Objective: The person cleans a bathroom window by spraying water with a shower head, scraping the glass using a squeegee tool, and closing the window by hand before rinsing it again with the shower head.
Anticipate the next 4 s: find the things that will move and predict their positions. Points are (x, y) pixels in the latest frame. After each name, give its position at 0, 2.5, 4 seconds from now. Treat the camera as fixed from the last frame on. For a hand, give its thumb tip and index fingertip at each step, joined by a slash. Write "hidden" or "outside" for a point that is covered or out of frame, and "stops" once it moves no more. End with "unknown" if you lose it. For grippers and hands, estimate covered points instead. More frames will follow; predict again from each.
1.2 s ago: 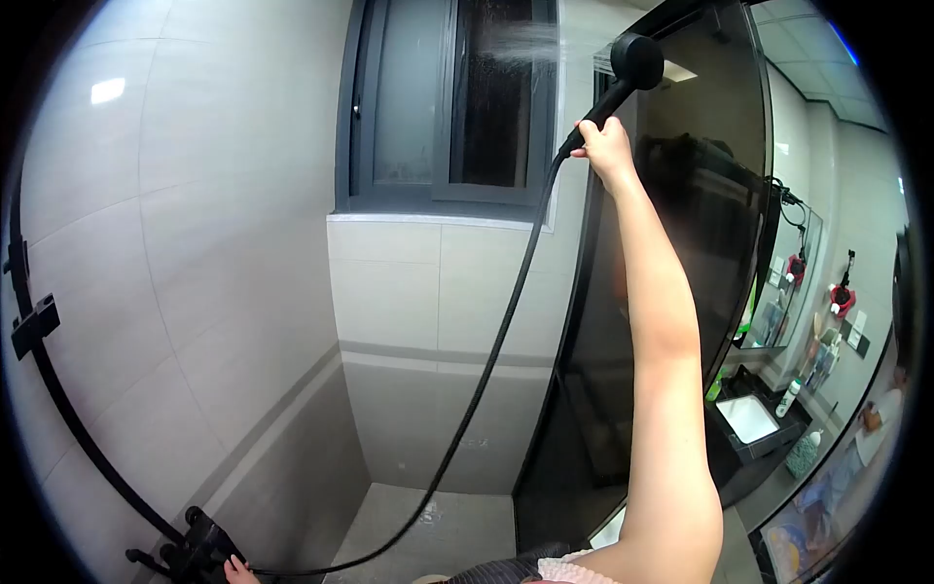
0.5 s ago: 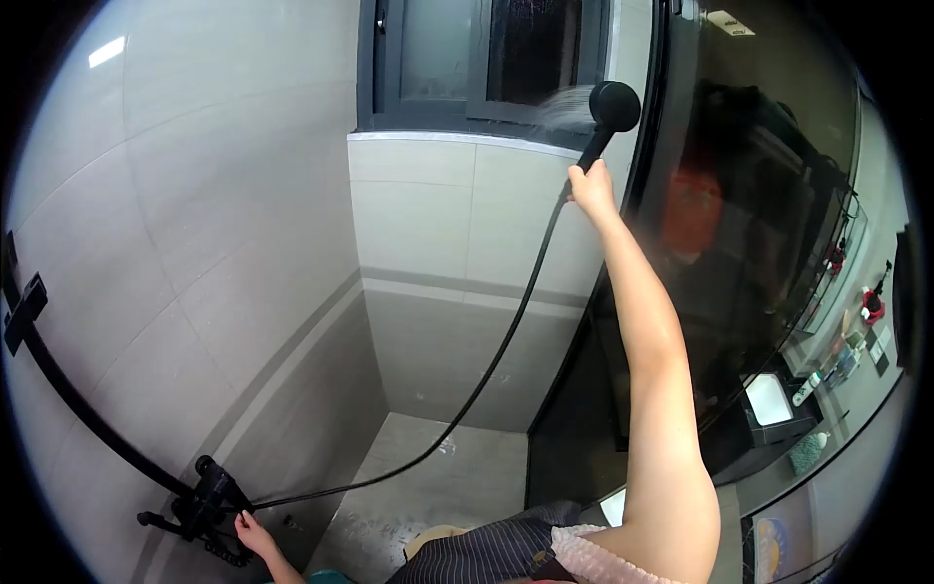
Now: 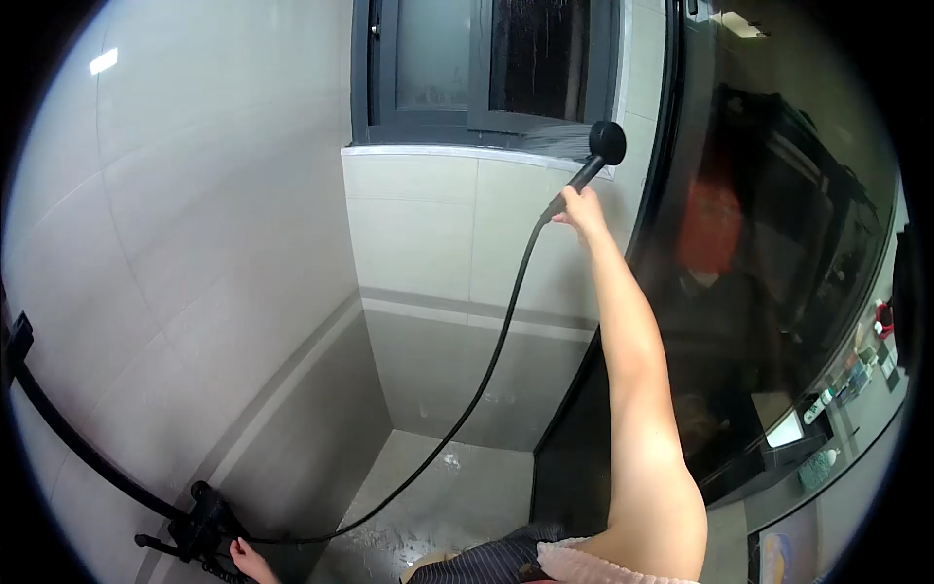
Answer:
black handheld shower head: (600, 152) (693, 49) (352, 383)
left hand: (237, 536)/(234, 540) (242, 531)/(245, 529) (316, 572)/(310, 570)
right hand: (564, 188)/(563, 194) (625, 44)/(620, 41) (376, 425)/(368, 416)

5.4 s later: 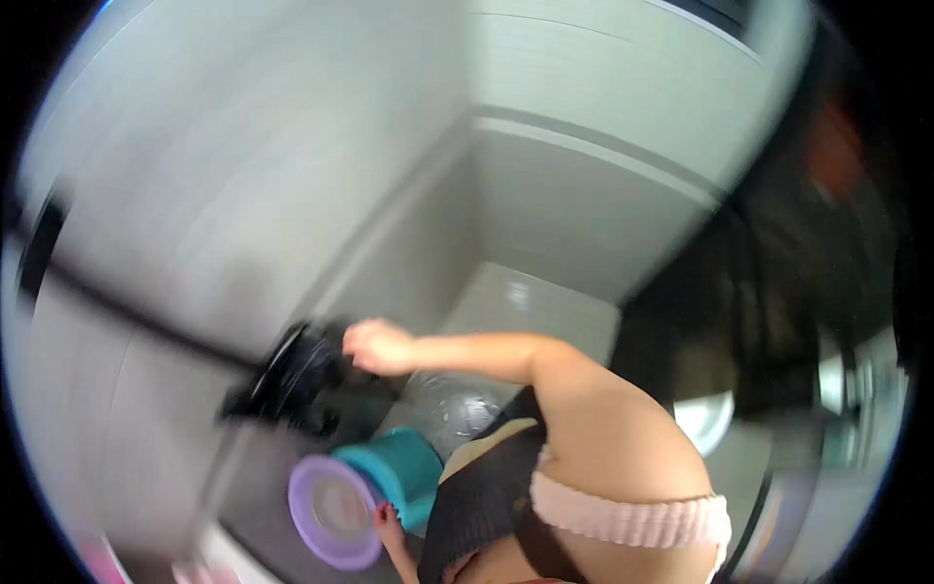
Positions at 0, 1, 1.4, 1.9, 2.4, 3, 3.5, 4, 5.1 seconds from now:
tinted glass sliding door with black bar handle: (773, 277) (829, 272) (816, 282) (825, 275) (846, 319) (839, 397) hidden hidden hidden
tinted glass sliding door with black bar handle: hidden (821, 257) (821, 257) (821, 257) (821, 257) (821, 257) (821, 257) (878, 174) (850, 233)
left hand: (390, 506)/(388, 503) (645, 334)/(643, 329) (642, 283)/(643, 279) (730, 267)/(724, 276) (732, 313)/(724, 320) (709, 207)/(711, 215) (746, 156)/(736, 143) (745, 155)/(736, 143) (773, 236)/(768, 242)
right hand: (364, 364)/(355, 353) (698, 374)/(698, 377) (699, 376)/(704, 369) (735, 385)/(738, 377) (773, 445)/(785, 444) (709, 405)/(721, 418) (707, 452)/(708, 465) (700, 482)/(698, 494) (693, 492)/(691, 504)

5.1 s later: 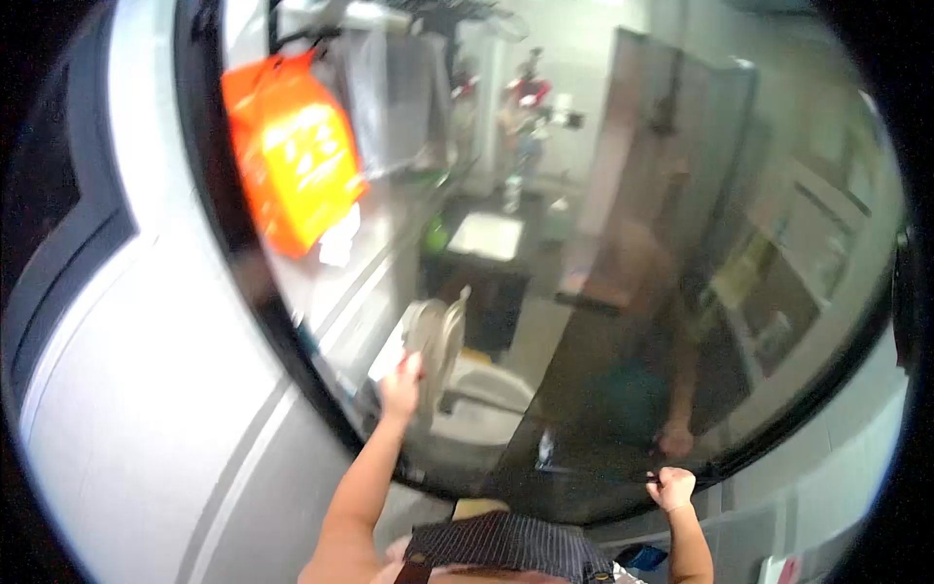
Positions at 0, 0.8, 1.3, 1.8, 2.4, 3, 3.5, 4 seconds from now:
blue floor wiper with gray-tipped pole: hidden (412, 438) (412, 438) (405, 416) (416, 405) (577, 526) (685, 564) (684, 561)
tinted glass sliding door with black bar handle: (715, 277) (648, 353) (658, 396) (663, 422) (663, 416) (630, 398) stops
tinted glass sliding door with black bar handle: (474, 234) (603, 366) stops
left hand: (416, 357)/(418, 363) (471, 392)/(487, 387) (366, 391)/(363, 398) (366, 375)/(360, 379) (406, 394)/(398, 395) (565, 531)/(564, 523) (555, 552)/(560, 537) (452, 567)/(445, 555)
right hand: (651, 479)/(665, 484) (652, 474)/(659, 474) (653, 470)/(659, 474) (657, 471)/(662, 473) (654, 474)/(659, 472) (526, 541)/(527, 524) (674, 561)/(678, 559) (692, 551)/(688, 559)

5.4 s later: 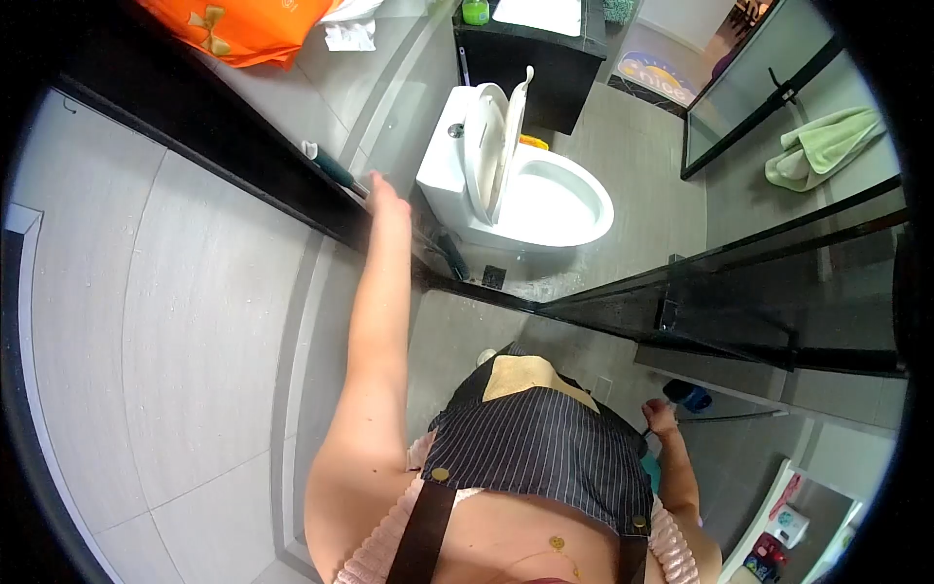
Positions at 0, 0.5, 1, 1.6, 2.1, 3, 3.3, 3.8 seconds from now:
teal long-handled squeegee: (397, 213) (412, 231) (480, 405) (505, 439) (274, 454) hidden hidden (161, 383)
left hand: (366, 168)/(378, 184) (418, 213)/(416, 215) (548, 511)/(551, 495) (646, 567)/(636, 565) (600, 552)/(594, 550) outside unknown
right hand: (643, 407)/(648, 404) (598, 353)/(598, 345) (479, 385)/(477, 396) (561, 535)/(568, 536) outside unknown

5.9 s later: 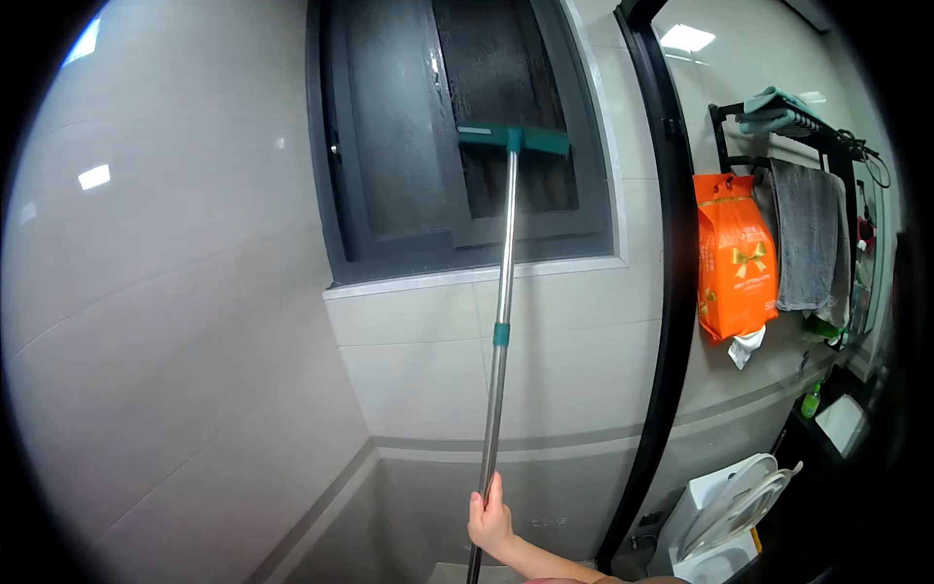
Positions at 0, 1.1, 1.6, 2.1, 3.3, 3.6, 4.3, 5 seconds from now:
teal long-handled squeegee: (496, 387) (508, 207) (491, 129) (511, 402) (527, 531) (522, 529) (487, 511) (484, 508)
left hand: (490, 581)/outside (517, 467)/(531, 494) (507, 364)/(525, 395) outside unknown
right hand: (476, 495)/(500, 469) (504, 248)/(520, 222) (485, 144)/(502, 129) (490, 503)/(515, 478) outside outside outside outside

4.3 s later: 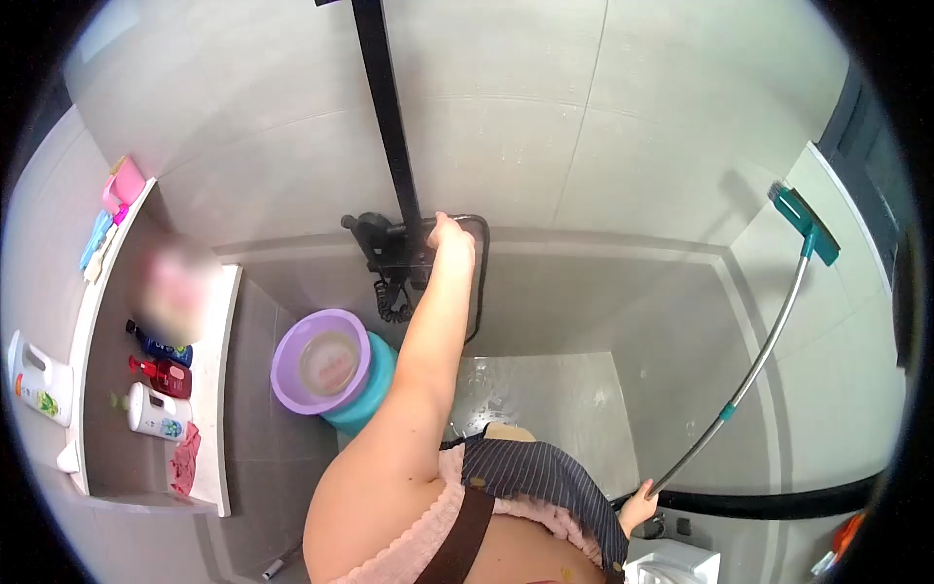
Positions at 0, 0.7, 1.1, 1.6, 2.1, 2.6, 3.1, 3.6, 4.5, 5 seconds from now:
black handheld shower head: (413, 231) (495, 284) (476, 297) (475, 316) (500, 326) (654, 449) (677, 501) (723, 471) (881, 417) hidden
teal long-handled squeegee: (734, 403) (737, 399) (726, 420) (719, 435) (710, 441) (751, 434) (763, 419) (764, 476) (584, 549) (547, 558)
black faucet lever: (453, 286) (453, 286) (449, 295) (463, 303) (464, 302) (464, 302) (464, 302) (464, 302) hidden hidden
left hand: (437, 211)/(442, 225) (468, 329)/(465, 313) (450, 325)/(451, 308) (489, 335)/(484, 319) (515, 362)/(514, 354) (609, 442)/(604, 440) (647, 482)/(663, 474) (666, 453)/(689, 421) (841, 435)/(855, 405) unknown
right hand: (651, 480)/(648, 485) (655, 474)/(649, 485) (649, 486)/(641, 498) (636, 507)/(629, 517) (626, 510)/(621, 517) (665, 496)/(660, 499) (689, 495)/(681, 482) (651, 537)/(652, 538) (513, 565)/(509, 570) (497, 566)/(491, 569)

